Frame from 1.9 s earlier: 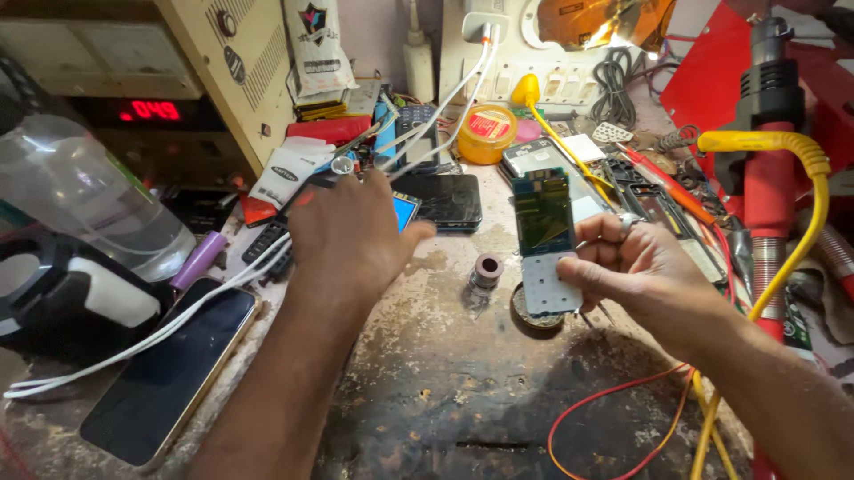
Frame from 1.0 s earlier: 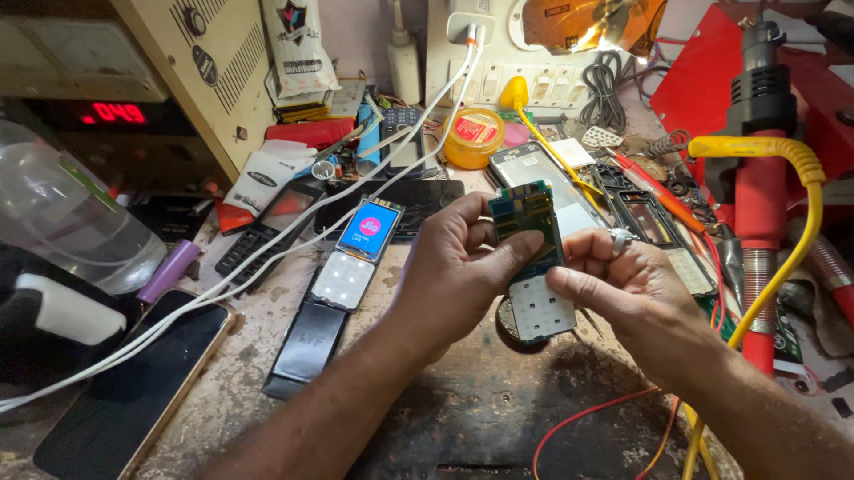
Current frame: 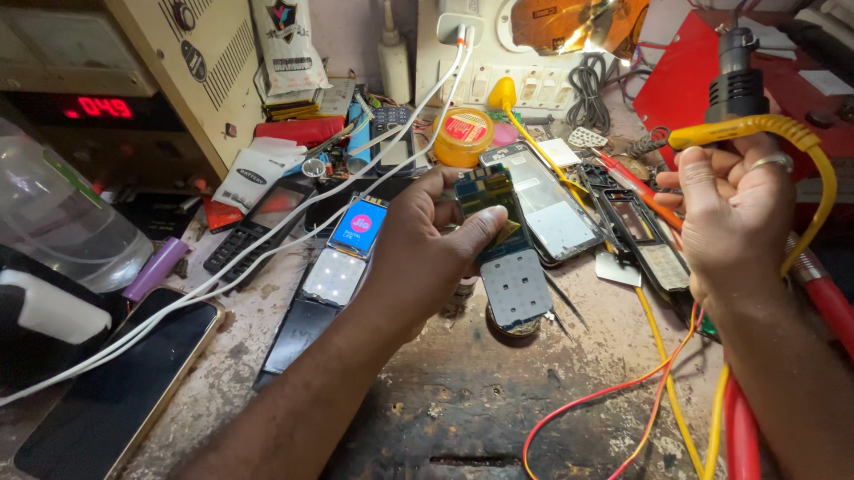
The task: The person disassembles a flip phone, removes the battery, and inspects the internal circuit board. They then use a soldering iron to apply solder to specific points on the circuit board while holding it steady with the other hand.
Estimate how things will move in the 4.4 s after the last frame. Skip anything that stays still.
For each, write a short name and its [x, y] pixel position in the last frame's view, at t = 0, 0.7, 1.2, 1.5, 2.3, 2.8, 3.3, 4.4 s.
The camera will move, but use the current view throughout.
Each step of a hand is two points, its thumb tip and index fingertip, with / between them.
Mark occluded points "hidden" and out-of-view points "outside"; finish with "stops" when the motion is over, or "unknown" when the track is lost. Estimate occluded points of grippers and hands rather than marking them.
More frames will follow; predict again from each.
phone circuit board with white keypad contacts: [503, 248] [532, 225] [527, 243] [529, 246] [529, 234] [528, 234] [525, 237] [532, 221]
left hand: [501, 214]/[491, 191] [534, 203]/[517, 163] [524, 214]/[508, 188] [523, 212]/[513, 193] [532, 213]/[514, 182] [530, 213]/[512, 183] [527, 216]/[505, 182] [525, 178]/[522, 170]
right hand: [689, 154]/[706, 132] [565, 236]/[546, 215] [546, 231]/[535, 226] [556, 228]/[536, 224] [550, 236]/[540, 220] [554, 238]/[544, 220] [550, 239]/[537, 224] [575, 256]/[560, 204]

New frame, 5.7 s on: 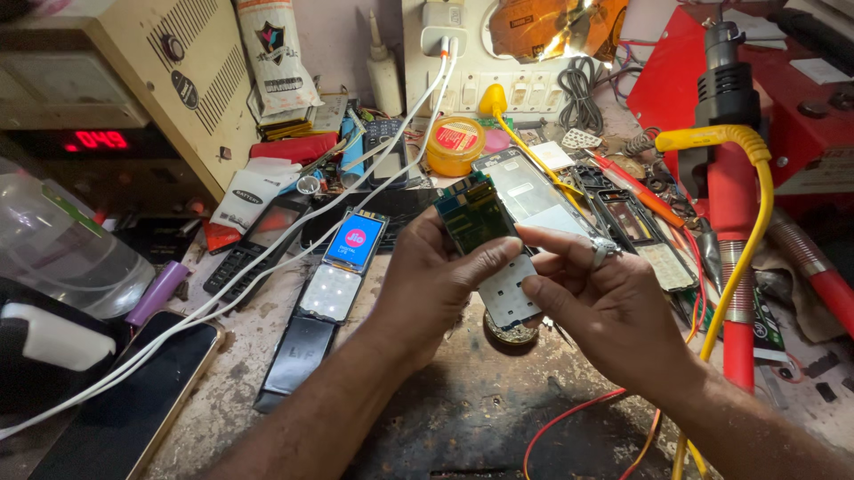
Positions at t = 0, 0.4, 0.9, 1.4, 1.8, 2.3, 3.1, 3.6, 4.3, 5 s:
phone circuit board with white keypad contacts: [491, 251] [506, 268] [523, 267] [560, 265] [505, 301] [453, 290] [427, 264] [431, 270] [443, 272] [420, 273]
metal shield plate with white label: hidden hidden hidden hidden hidden hidden [563, 281] [535, 279] [546, 274] [534, 267]
left hand: [513, 251]/[503, 228] [520, 282]/[517, 231] [500, 227]/[502, 225] [560, 262]/[561, 241] [477, 259]/[480, 253] [434, 252]/[435, 239] [412, 227]/[402, 197] [412, 265]/[406, 214] [434, 282]/[419, 210] [413, 286]/[398, 217]
right hand: [531, 288]/[519, 236] [536, 263]/[522, 259] [541, 271]/[532, 260] [582, 290]/[590, 268] [549, 295]/[548, 256] [503, 303]/[477, 282] [554, 279]/[566, 265] [538, 291]/[561, 300] [575, 296]/[576, 297] [547, 296]/[547, 282]

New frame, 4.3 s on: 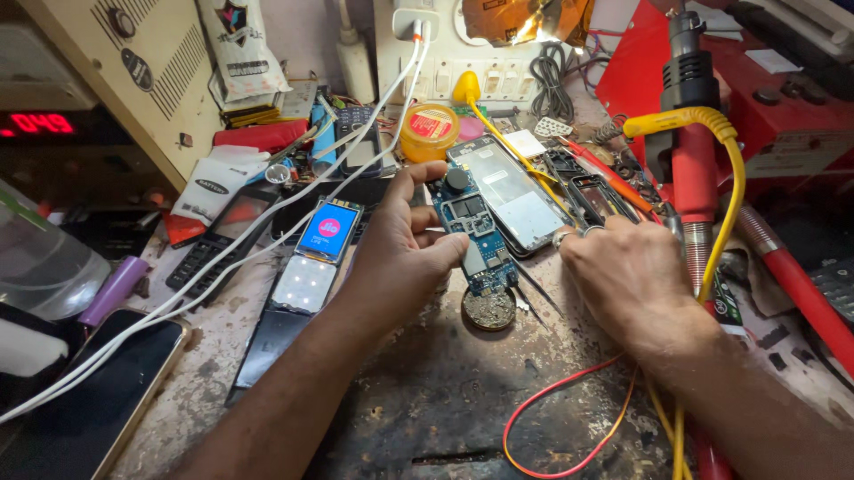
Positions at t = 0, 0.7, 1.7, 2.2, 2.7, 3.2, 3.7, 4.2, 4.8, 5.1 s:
phone circuit board with white keypad contacts: [474, 231] [448, 234] [484, 236] [503, 249] [507, 243] [500, 236] [500, 241] [502, 235] [491, 245] [478, 214]
metal shield plate with white label: [564, 237] [556, 228] [519, 214] [508, 238] [512, 237] [500, 232] [500, 234] [503, 227] [492, 234] [476, 203]
left hand: [466, 241]/[446, 169] [442, 246]/[422, 177] [472, 247]/[457, 177] [491, 267]/[482, 185] [504, 254]/[510, 213] [494, 234]/[491, 205] [493, 233]/[494, 205] [497, 243]/[496, 202] [504, 247]/[497, 216] [483, 213]/[474, 190]
right hand: [595, 257]/[596, 258] [570, 256]/[568, 243] [537, 221]/[526, 187] [520, 241]/[523, 219] [520, 235]/[544, 223] [528, 223]/[508, 216] [524, 225]/[508, 226] [519, 252]/[504, 219] [514, 256]/[496, 226] [593, 209]/[601, 200]

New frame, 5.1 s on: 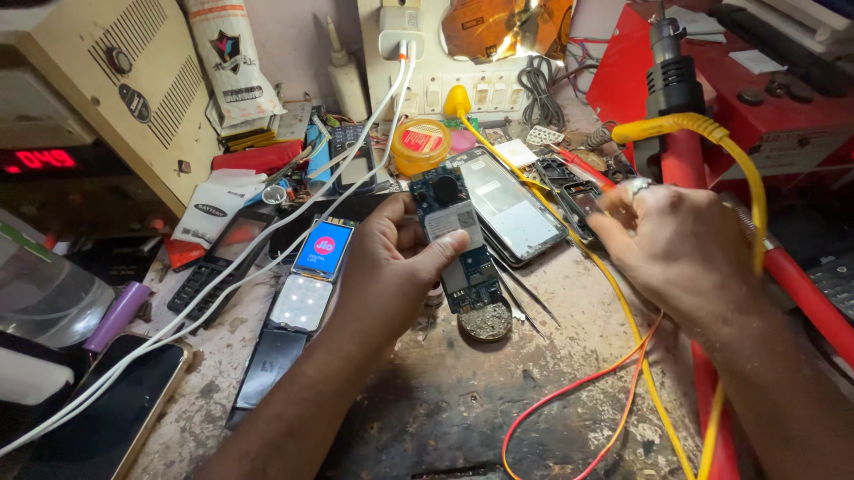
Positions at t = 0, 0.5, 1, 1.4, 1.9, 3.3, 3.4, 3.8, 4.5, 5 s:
phone circuit board with white keypad contacts: [456, 240] [410, 218] [465, 230] [519, 240] [493, 249] [475, 237] [477, 235] [491, 243] [459, 238] [464, 250]
metal shield plate with white label: [454, 228] [406, 207] [462, 221] [520, 233] [490, 245] [469, 236] [471, 234] [485, 242] [454, 237] [457, 248]
black phone front housing with keypad: [588, 211] [511, 228] [496, 240] [517, 251] [490, 257] [473, 239] [476, 237] [493, 244] [460, 242] [461, 254]
black phone rear housing frame: [556, 175] [556, 175] [556, 175] [556, 175] [556, 175] [556, 175] [556, 175] [556, 175] [576, 150] [453, 253]
left hand: [461, 239]/[452, 213] [404, 207]/[397, 194] [466, 233]/[454, 235] [440, 225]/[437, 216] [463, 241]/[450, 207] [463, 239]/[451, 200] [461, 246]/[449, 209] [476, 252]/[457, 207] [438, 225]/[435, 211] [378, 195]/[441, 221]
right hand: [588, 227]/[596, 216] [514, 267]/[548, 269] [478, 284]/[491, 237] [535, 287]/[551, 247] [512, 293]/[519, 247] [529, 231]/[507, 218] [532, 230]/[511, 220] [518, 242]/[507, 230] [603, 187]/[617, 176] [522, 227]/[505, 226]

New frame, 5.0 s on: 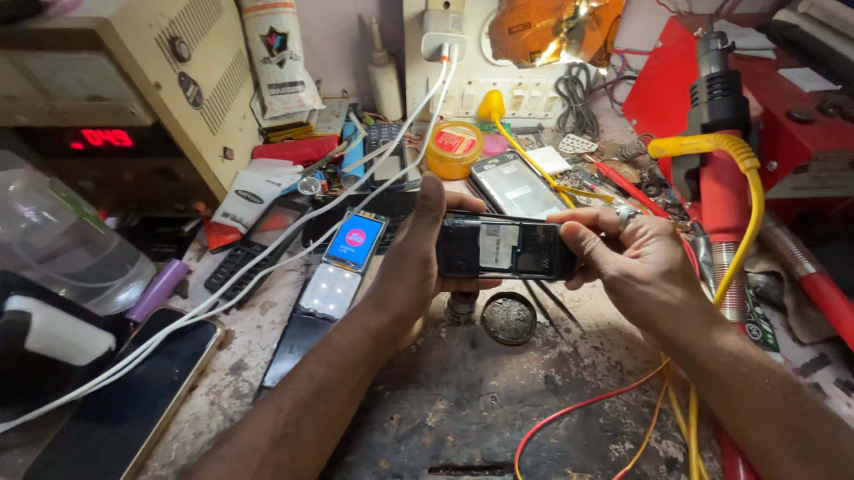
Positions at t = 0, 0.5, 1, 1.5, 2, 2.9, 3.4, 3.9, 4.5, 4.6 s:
phone circuit board with white keypad contacts: [504, 248] [499, 244] [500, 244] [505, 236] [499, 236] [492, 241] [491, 234] [499, 207] hidden hidden
metal shield plate with white label: [498, 245] [494, 242] [495, 243] [500, 235] [494, 236] [486, 239] [483, 232] [500, 206] hidden hidden
black phone front housing with keypad: [504, 251] [499, 246] [500, 247] [505, 238] [499, 238] [491, 242] [491, 235] [499, 209] [547, 241] [550, 245]
black phone rear housing frame: [504, 247] [498, 242] [499, 242] [504, 234] [499, 234] [494, 238] [496, 231] [499, 204] [552, 231] [555, 236]
left hand: [425, 183]/[483, 216] [417, 183]/[476, 214] [469, 214]/[481, 215] [469, 208]/[479, 203] [476, 215]/[473, 223] [461, 208]/[473, 215] [468, 201]/[474, 198] [465, 208]/[462, 175] [504, 260]/[522, 231] [509, 257]/[522, 229]
right hand: [566, 229]/[547, 227] [560, 225]/[542, 223] [559, 228]/[552, 219] [578, 211]/[536, 226] [560, 217]/[537, 253] [551, 227]/[523, 276] [527, 267]/[521, 255] [517, 275]/[523, 245] [551, 241]/[552, 197] [554, 246]/[562, 213]

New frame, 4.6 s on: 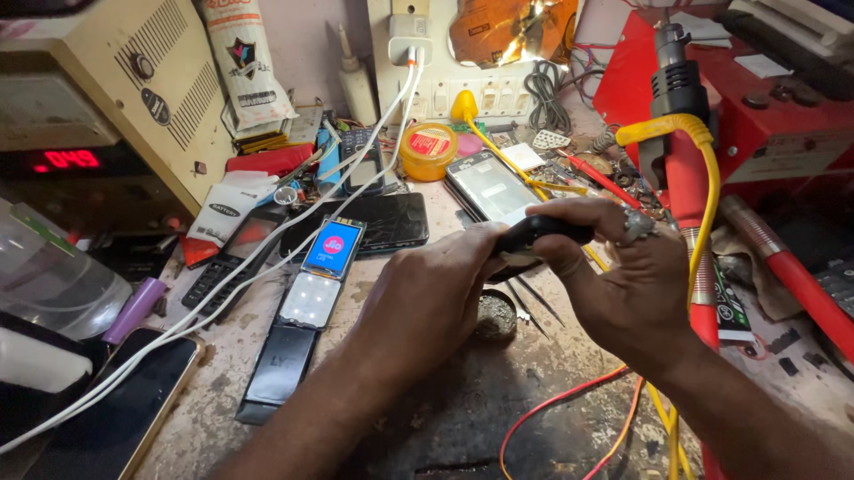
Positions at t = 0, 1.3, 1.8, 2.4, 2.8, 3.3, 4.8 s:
metal shield plate with white label: hidden [620, 259] [777, 247] [815, 221] [511, 295] hidden hidden
black phone front housing with keypad: [534, 247] [613, 259] [782, 258] [817, 239] [508, 300] [447, 207] [731, 236]
black phone rear housing frame: [536, 239] [616, 258] [782, 256] [817, 236] [508, 296] [449, 204] [733, 234]
left hand: [491, 261]/[503, 231] [500, 281]/[520, 271] [417, 204]/[457, 221] [361, 175]/[401, 191] [490, 277]/[491, 221] [354, 184]/[351, 167] [344, 191]/[361, 195]
right hand: [538, 247]/[544, 212] [659, 272]/[652, 239] [800, 220]/[816, 215] [779, 280]/[808, 257] [517, 310]/[536, 284] [448, 247]/[487, 236] [732, 271]/[770, 281]

